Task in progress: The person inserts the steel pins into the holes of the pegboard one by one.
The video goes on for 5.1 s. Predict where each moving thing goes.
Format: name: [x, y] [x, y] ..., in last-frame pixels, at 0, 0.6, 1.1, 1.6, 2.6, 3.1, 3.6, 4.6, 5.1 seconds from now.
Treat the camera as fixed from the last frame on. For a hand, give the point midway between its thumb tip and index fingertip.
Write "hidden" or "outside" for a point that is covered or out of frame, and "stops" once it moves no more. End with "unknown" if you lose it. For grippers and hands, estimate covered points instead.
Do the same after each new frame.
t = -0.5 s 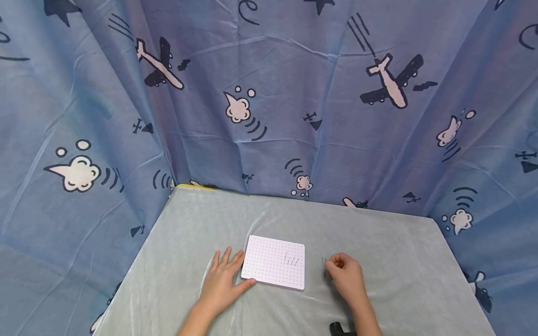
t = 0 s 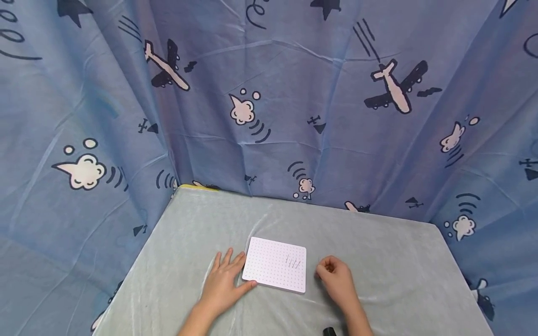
steel pin: [316, 268] [301, 265] [302, 261] [300, 264] stops
right hand: [329, 268] [313, 266] [313, 258] [312, 262] [310, 264] [310, 265] [310, 265] [344, 268] [344, 276]

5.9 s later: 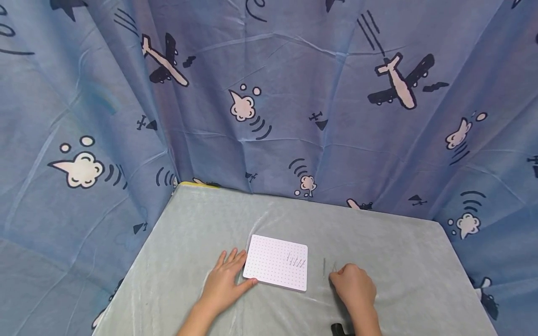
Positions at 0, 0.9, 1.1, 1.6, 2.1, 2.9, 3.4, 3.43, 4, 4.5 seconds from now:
steel pin: [334, 267] [332, 272] [323, 271] [301, 270] [296, 268] stops
right hand: [348, 280] [346, 272] [338, 266] [312, 264] [306, 267] [305, 267] [304, 267] [304, 266] [308, 266] [333, 259]

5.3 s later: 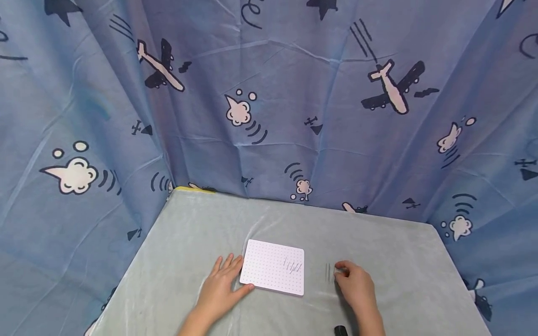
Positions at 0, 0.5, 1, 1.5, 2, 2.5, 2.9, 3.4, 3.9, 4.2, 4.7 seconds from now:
steel pin: [335, 273] [332, 272] [331, 273] [331, 269] [333, 265] [327, 263] [302, 269] [296, 271] stops
right hand: [344, 269] [343, 273] [347, 275] [344, 268] [347, 264] [340, 256] [315, 262] [307, 268] stops

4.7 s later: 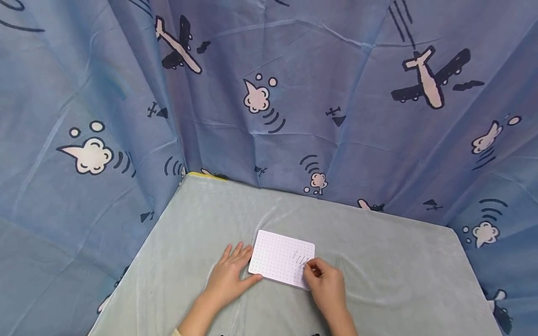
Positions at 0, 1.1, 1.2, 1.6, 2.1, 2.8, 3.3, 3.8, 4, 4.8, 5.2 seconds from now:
steel pin: hidden hidden hidden [345, 268] [343, 264] [346, 267] [339, 262] [318, 264] [310, 266] [307, 267] [306, 268]
right hand: [315, 267] [343, 262] [349, 261] [356, 265] [356, 268] [358, 266] [351, 261] [329, 262] [323, 264] [319, 267] [318, 268]

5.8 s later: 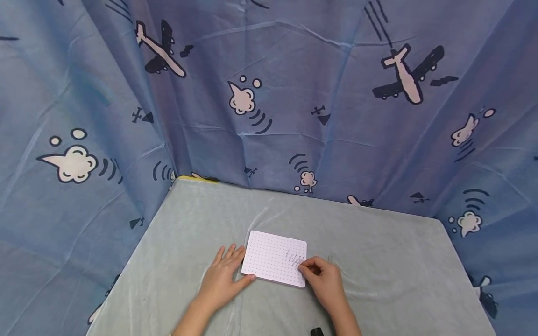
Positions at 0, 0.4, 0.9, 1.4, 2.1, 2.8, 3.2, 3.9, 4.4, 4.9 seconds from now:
steel pin: [331, 259] [331, 259] [331, 259] [331, 259] [331, 261] [330, 264] [329, 265] [326, 263] [314, 263] [307, 266]
right hand: [310, 266] [312, 266] [332, 258] [344, 258] [340, 263] [342, 268] [344, 268] [338, 265] [324, 264] [318, 265]

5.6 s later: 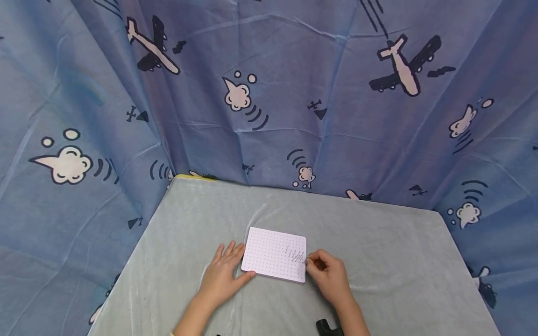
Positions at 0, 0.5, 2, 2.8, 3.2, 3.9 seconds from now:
right hand: [316, 262] [315, 263] [335, 256] [338, 260] [341, 265] [335, 259]

